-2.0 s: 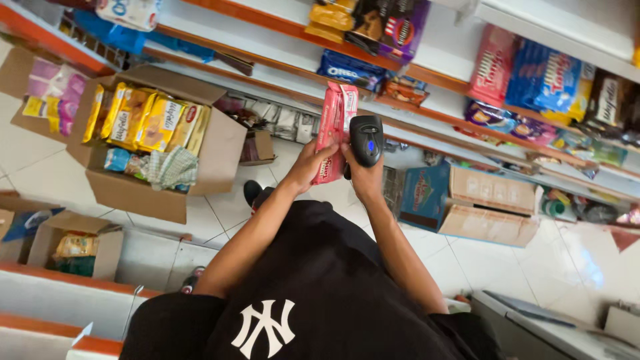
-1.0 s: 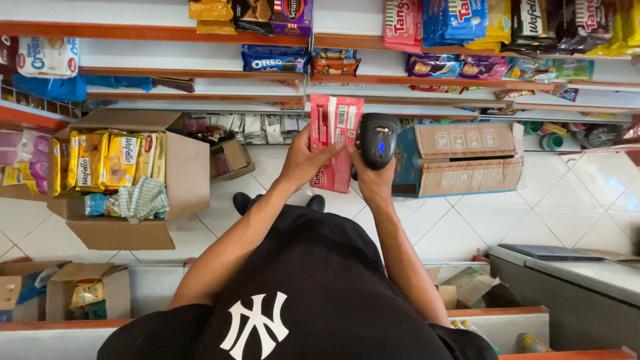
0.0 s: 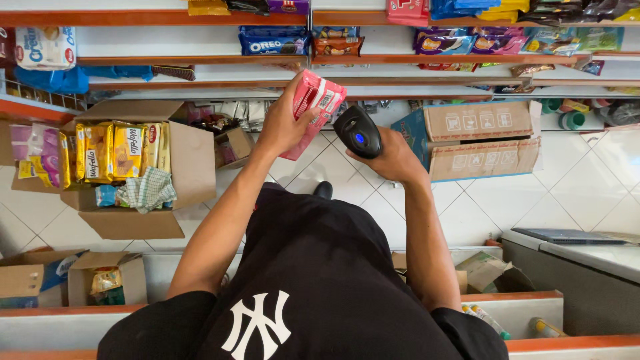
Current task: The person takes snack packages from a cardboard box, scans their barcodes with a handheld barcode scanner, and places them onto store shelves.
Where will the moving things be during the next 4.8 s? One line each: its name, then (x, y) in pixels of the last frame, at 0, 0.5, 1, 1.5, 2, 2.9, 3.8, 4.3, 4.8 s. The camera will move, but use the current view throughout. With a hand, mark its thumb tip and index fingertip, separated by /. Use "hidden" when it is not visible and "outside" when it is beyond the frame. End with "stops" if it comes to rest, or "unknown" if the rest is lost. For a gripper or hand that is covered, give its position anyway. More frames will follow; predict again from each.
black handheld barcode scanner: (358, 132) (356, 134) (358, 134) (380, 107) (410, 106) (449, 57) (441, 56) (296, 113) (168, 168)
pink Tango wafer pack: (313, 112) (319, 113) (318, 115) (326, 119) (354, 88) (402, 5) (406, 8) (411, 17) (411, 17)
left hand: (318, 111)/(301, 72) (322, 119)/(311, 77) (320, 122)/(313, 80) (328, 112)/(318, 90) (351, 113)/(361, 98) (407, 48)/(405, 18) (411, 42)/(406, 9) (255, 132)/(251, 124) (150, 205)/(142, 200)
right hand: (349, 155)/(363, 145) (351, 157)/(364, 144) (352, 158)/(365, 145) (358, 122)/(365, 115) (397, 108)/(397, 97) (417, 52)/(436, 43) (415, 53)/(426, 52) (280, 123)/(282, 119) (159, 183)/(165, 177)

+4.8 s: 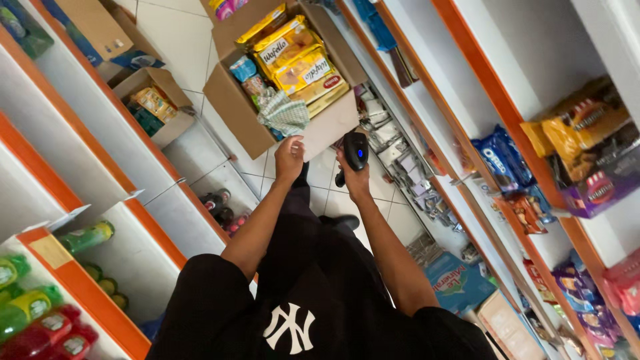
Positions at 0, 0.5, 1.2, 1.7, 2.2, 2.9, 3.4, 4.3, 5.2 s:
black handheld barcode scanner: (355, 151) (323, 105) (320, 96) (368, 81) (437, 140) (525, 286) (531, 335) (492, 308) outside
yellow Wafello wafer pack: (284, 45) (284, 45) (285, 52) (322, 77) (390, 122) (481, 249) (496, 298) (501, 276) (526, 340)
left hand: (302, 147)/(302, 138) (279, 75)/(271, 67) (272, 79)/(272, 83) (307, 107)/(303, 105) (376, 130)/(379, 107) (477, 256)/(482, 241) (494, 302)/(506, 282) (491, 277)/(500, 262) (518, 343)/(532, 359)
right hand: (338, 154)/(341, 150) (306, 108)/(313, 105) (302, 96)/(308, 96) (348, 80)/(353, 76) (397, 142)/(418, 124) (503, 269)/(519, 269) (515, 317)/(525, 318) (473, 302)/(474, 307) outside/(522, 357)

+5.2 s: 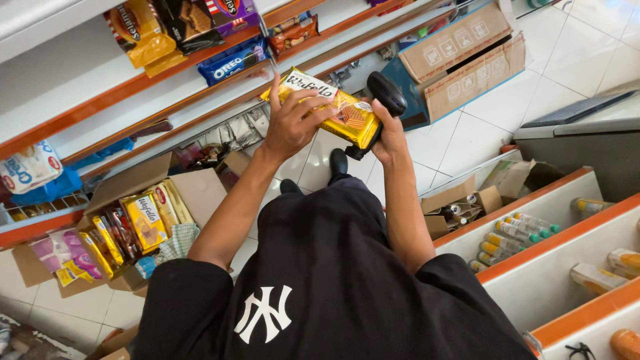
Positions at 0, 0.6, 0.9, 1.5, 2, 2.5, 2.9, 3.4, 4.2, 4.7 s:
black handheld barcode scanner: (386, 96) (364, 36) (355, 24) (354, 1) (355, 11) (363, 38) (258, 122) (163, 210) (142, 221) (135, 220)
yellow Wafello wafer pack: (325, 106) (313, 27) outside outside outside stops
yellow Wafello wafer pack: (107, 240) (107, 240) (107, 240) (107, 240) (107, 240) (107, 240) (107, 240) (107, 240) (107, 240) (91, 241)
left hand: (324, 117)/(332, 112) (337, 83)/(321, 43) (321, 58)/(310, 35) (312, 30)/(292, 11) (309, 22)/(289, 5) (307, 45)/(277, 21) (230, 164)/(225, 162) (159, 248)/(158, 247) (142, 238)/(136, 230) (107, 252)/(106, 249)
right hand: (376, 103)/(366, 101) (339, 59)/(344, 42) (335, 39)/(337, 26) (333, 16)/(337, 13) (334, 23)/(339, 15) (339, 44)/(343, 38) (248, 139)/(247, 129) (162, 226)/(171, 219) (140, 238)/(152, 230) (133, 235)/(143, 225)

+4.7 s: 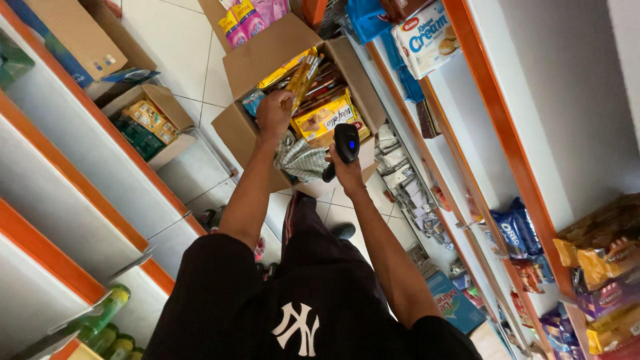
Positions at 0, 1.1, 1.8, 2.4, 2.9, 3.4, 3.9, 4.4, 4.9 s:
black handheld barcode scanner: (346, 143) (508, 263) (539, 345) (529, 341) (483, 321) (478, 331) (511, 358) outside outside
yellow Wafello wafer pack: (302, 80) (469, 214) (518, 308) (494, 298) (475, 261) (482, 281) (496, 353) outside outside
left hand: (290, 99)/(293, 97) (459, 237)/(455, 200) (509, 328)/(508, 306) (493, 313)/(484, 289) (481, 277)/(473, 258) (486, 299)/(487, 282) (503, 356)/(529, 358) outside outside
right hand: (332, 148)/(335, 143) (488, 260)/(504, 247) (514, 327)/(530, 330) (506, 323)/(519, 324) (467, 311)/(466, 307) (462, 322)/(462, 318) (507, 354)/(503, 336) outside outside/(587, 355)

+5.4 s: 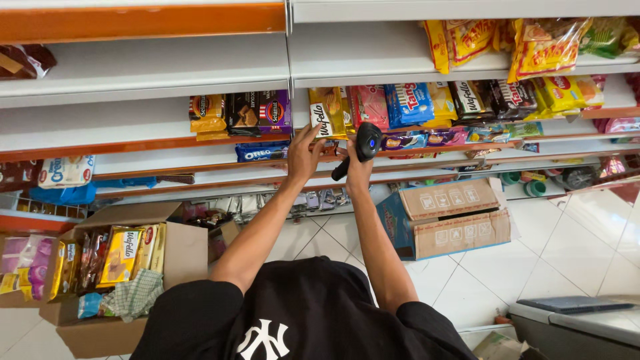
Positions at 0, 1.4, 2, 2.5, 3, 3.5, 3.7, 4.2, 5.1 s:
black handheld barcode scanner: (367, 142) (345, 160) (156, 231) (116, 253) (106, 255) (105, 250) (117, 238) (173, 203) (362, 201)
yellow Wafello wafer pack: (329, 112) (340, 103) stops
yellow Wafello wafer pack: (62, 268) (62, 268) (62, 268) (62, 268) (62, 268) (52, 253) (68, 258) (151, 214) (323, 189)
left hand: (325, 140)/(320, 122) (300, 161)/(295, 146) (124, 258)/(121, 254) (98, 276)/(90, 276) (105, 266)/(99, 263) (58, 276)/(54, 271) (69, 278)/(57, 276) (148, 232)/(146, 219) (319, 210)/(316, 192)
right hand: (350, 143)/(355, 136) (325, 158)/(332, 154) (142, 247)/(146, 240) (105, 270)/(116, 267) (96, 271)/(108, 268) (93, 267)/(107, 266) (104, 254)/(116, 252) (156, 221)/(162, 198) (338, 212)/(348, 197)

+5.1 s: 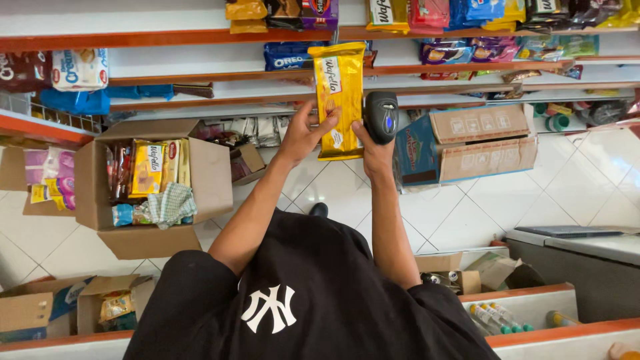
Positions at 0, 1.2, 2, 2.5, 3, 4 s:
black handheld barcode scanner: (381, 117) (377, 133) (414, 119) (442, 95) (462, 42) (453, 32)
yellow Wafello wafer pack: (339, 101) (322, 89) (364, 111) (395, 82) (419, 20) (424, 7)
left hand: (335, 121)/(332, 103) (334, 102)/(327, 93) (364, 110)/(370, 96) (384, 117)/(391, 82) (407, 67)/(410, 39) (413, 37)/(418, 14)
right hand: (354, 127)/(366, 112) (353, 138)/(356, 140) (396, 122)/(398, 111) (413, 97)/(423, 84) (446, 42)/(443, 31) (430, 35)/(440, 30)

